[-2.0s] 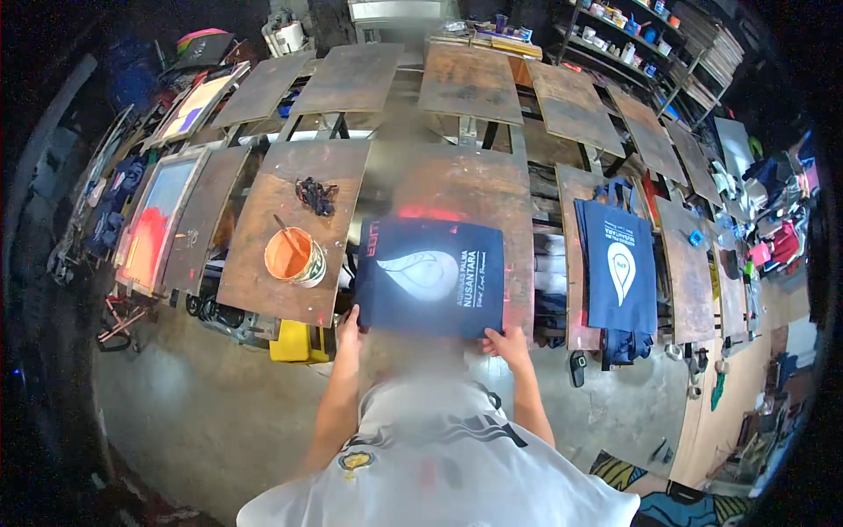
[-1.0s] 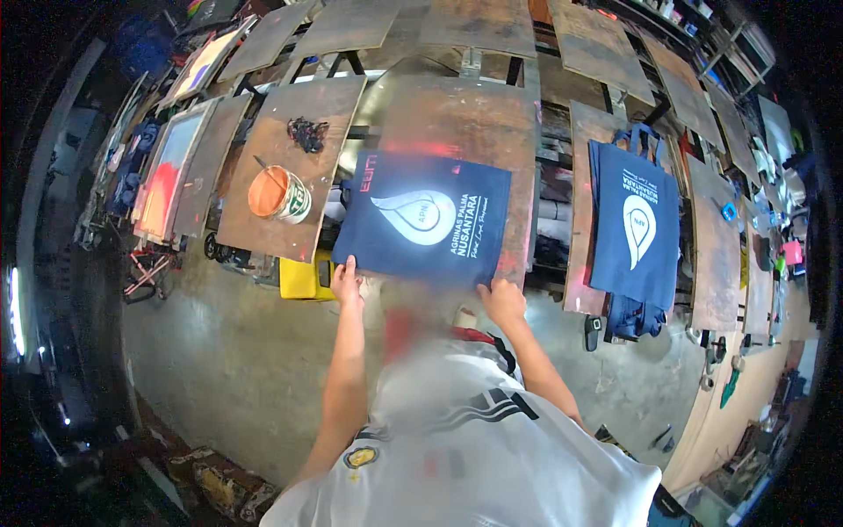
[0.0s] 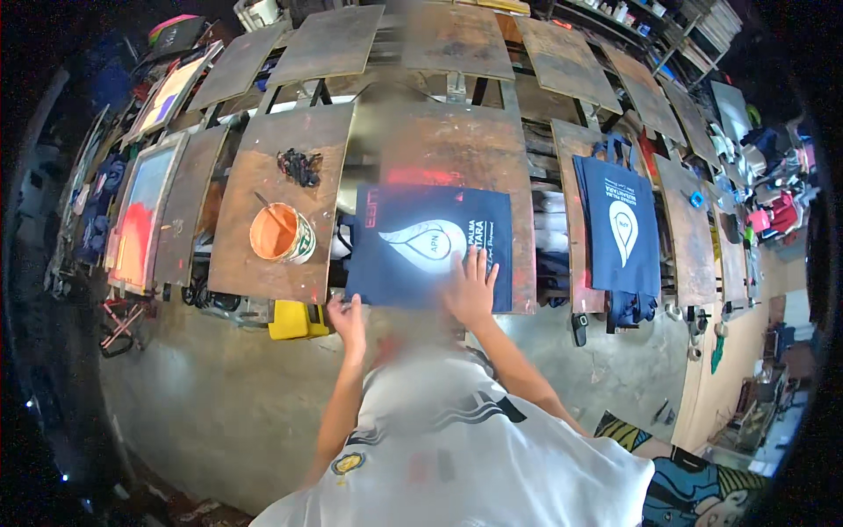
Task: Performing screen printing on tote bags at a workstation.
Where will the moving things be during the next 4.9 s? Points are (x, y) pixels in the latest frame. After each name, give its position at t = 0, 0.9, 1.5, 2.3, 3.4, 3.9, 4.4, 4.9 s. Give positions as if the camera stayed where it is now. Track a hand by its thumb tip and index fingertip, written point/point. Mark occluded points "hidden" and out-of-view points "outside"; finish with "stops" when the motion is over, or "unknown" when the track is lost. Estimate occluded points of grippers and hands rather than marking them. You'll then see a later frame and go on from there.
left hand: (358, 296)/(350, 294) (395, 264)/(398, 268) (423, 269)/(412, 242) (413, 271)/(403, 246) (418, 218)/(407, 190) (422, 216)/(410, 189) (425, 214)/(413, 187) (408, 291)/(402, 259)
right hand: (442, 284)/(463, 254) (450, 285)/(468, 255) (447, 283)/(464, 256) (457, 218)/(477, 194) (459, 223)/(476, 199) (482, 219)/(504, 196) (460, 264)/(477, 240) (465, 264)/(482, 240)

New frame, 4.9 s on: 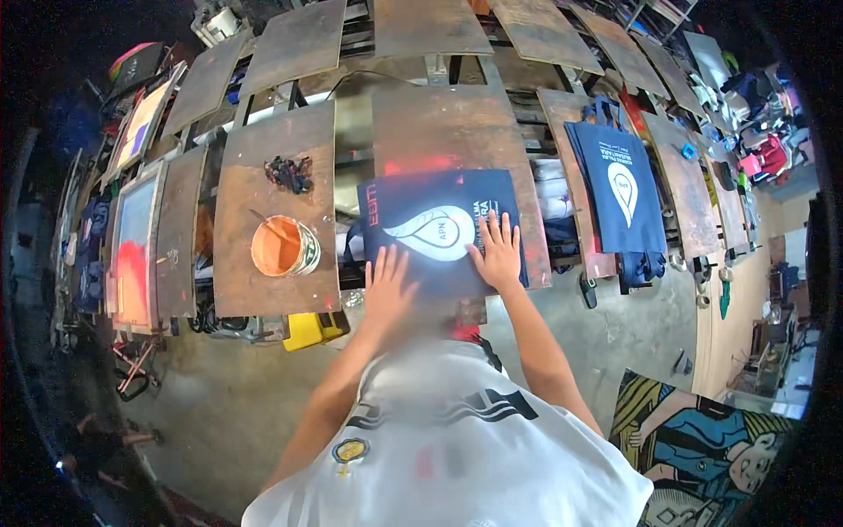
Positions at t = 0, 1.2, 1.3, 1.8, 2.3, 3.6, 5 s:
left hand: (417, 283)/(405, 252) (428, 267)/(417, 241) (409, 266)/(393, 244) (368, 305)/(369, 305) (369, 304)/(372, 309) (472, 218)/(467, 198) (410, 204)/(389, 179)
right hand: (470, 245)/(482, 218) (483, 264)/(494, 237) (483, 264)/(495, 236) (482, 267)/(493, 240) (481, 267)/(493, 240) (474, 226)/(475, 207) (470, 237)/(483, 210)

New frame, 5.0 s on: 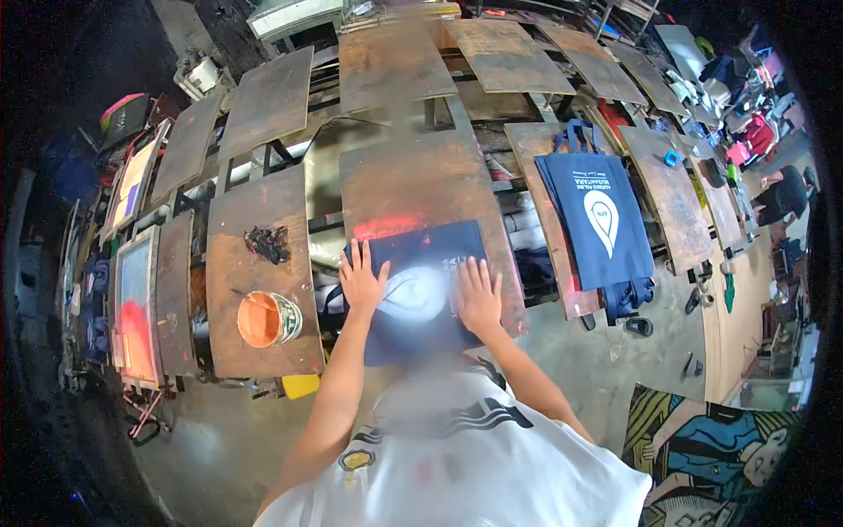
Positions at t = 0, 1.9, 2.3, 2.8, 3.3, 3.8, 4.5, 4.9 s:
left hand: (386, 263)/(363, 239) (406, 330)/(385, 301) (406, 334)/(385, 304) (445, 292)/(435, 267) (402, 280)/(379, 260) (389, 265)/(364, 250) (354, 267)/(336, 261) (365, 327)/(363, 330)
right hand: (446, 291)/(458, 263) (417, 328)/(412, 300) (458, 307)/(462, 274) (451, 299)/(449, 273) (434, 284)/(435, 258) (423, 282)/(423, 250) stops

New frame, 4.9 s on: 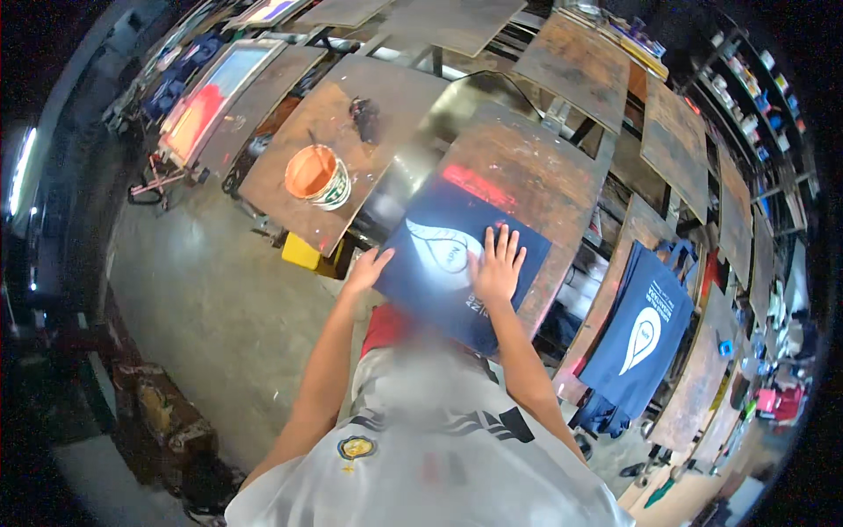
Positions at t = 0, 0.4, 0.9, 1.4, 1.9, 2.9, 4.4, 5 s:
left hand: (391, 251)/(387, 252) (392, 251)/(391, 254) (395, 253)/(392, 255) (399, 257)/(394, 253) (453, 256)/(458, 222) (444, 249)/(451, 219) (201, 316)/(210, 309) (174, 286)/(185, 279)
right hand: (472, 253)/(493, 230) (456, 262)/(481, 237) (467, 311)/(487, 285) (443, 288)/(467, 265) (444, 292)/(467, 269) (464, 282)/(491, 264) (248, 312)/(251, 297) (194, 270)/(198, 259)

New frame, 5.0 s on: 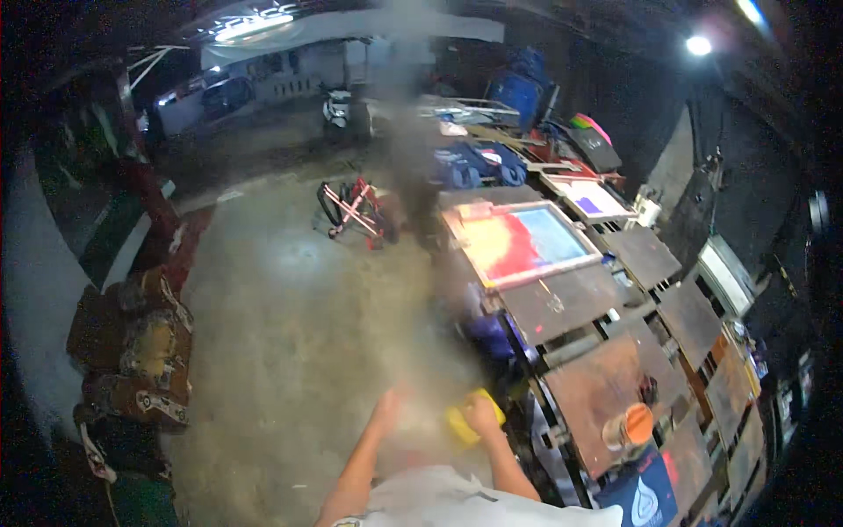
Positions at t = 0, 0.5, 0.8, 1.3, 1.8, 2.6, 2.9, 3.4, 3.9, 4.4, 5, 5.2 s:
left hand: (401, 385)/(409, 386) (386, 318)/(395, 324) (376, 272)/(387, 281) (388, 243)/(396, 254) (439, 220)/(441, 226) (452, 214)/(448, 227) (454, 214)/(451, 226) (456, 221)/(454, 231) (455, 219)/(453, 229) stops
right hand: (457, 403)/(462, 394) (453, 315)/(458, 308) (494, 291)/(513, 285) (496, 288)/(502, 303) (494, 290)/(497, 311) (495, 292)/(497, 312) (496, 294)/(498, 310) (500, 299)/(502, 314) (500, 294)/(503, 310) stops

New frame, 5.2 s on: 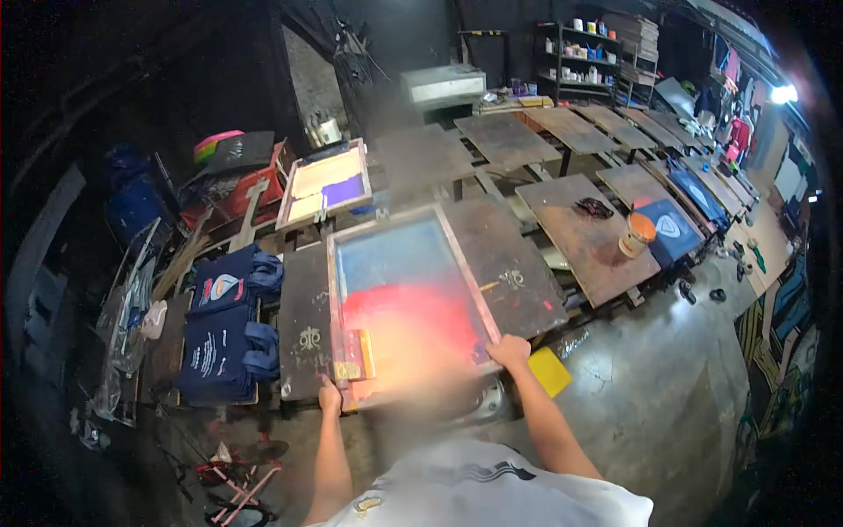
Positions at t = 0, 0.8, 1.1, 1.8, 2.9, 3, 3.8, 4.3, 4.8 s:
wooden printing screen with red and blue mesh: (407, 304) (406, 303) (413, 279) (613, 298) (756, 344) (760, 330) (748, 265) (720, 229) (682, 201)
left hand: (324, 372)/(332, 386) (320, 368)/(331, 382) (319, 355)/(334, 372) (461, 333)/(478, 345) (696, 327)/(683, 342) (701, 315)/(690, 329) (701, 262)/(694, 276) (691, 247)/(685, 261) (658, 244)/(656, 256)
right hand: (490, 345)/(504, 347) (496, 338)/(510, 341) (514, 348)/(527, 348) (647, 417)/(649, 423) (728, 449)/(728, 449) (737, 435)/(737, 435) (752, 348)/(751, 348) (742, 297)/(740, 298) (719, 243)/(718, 245)

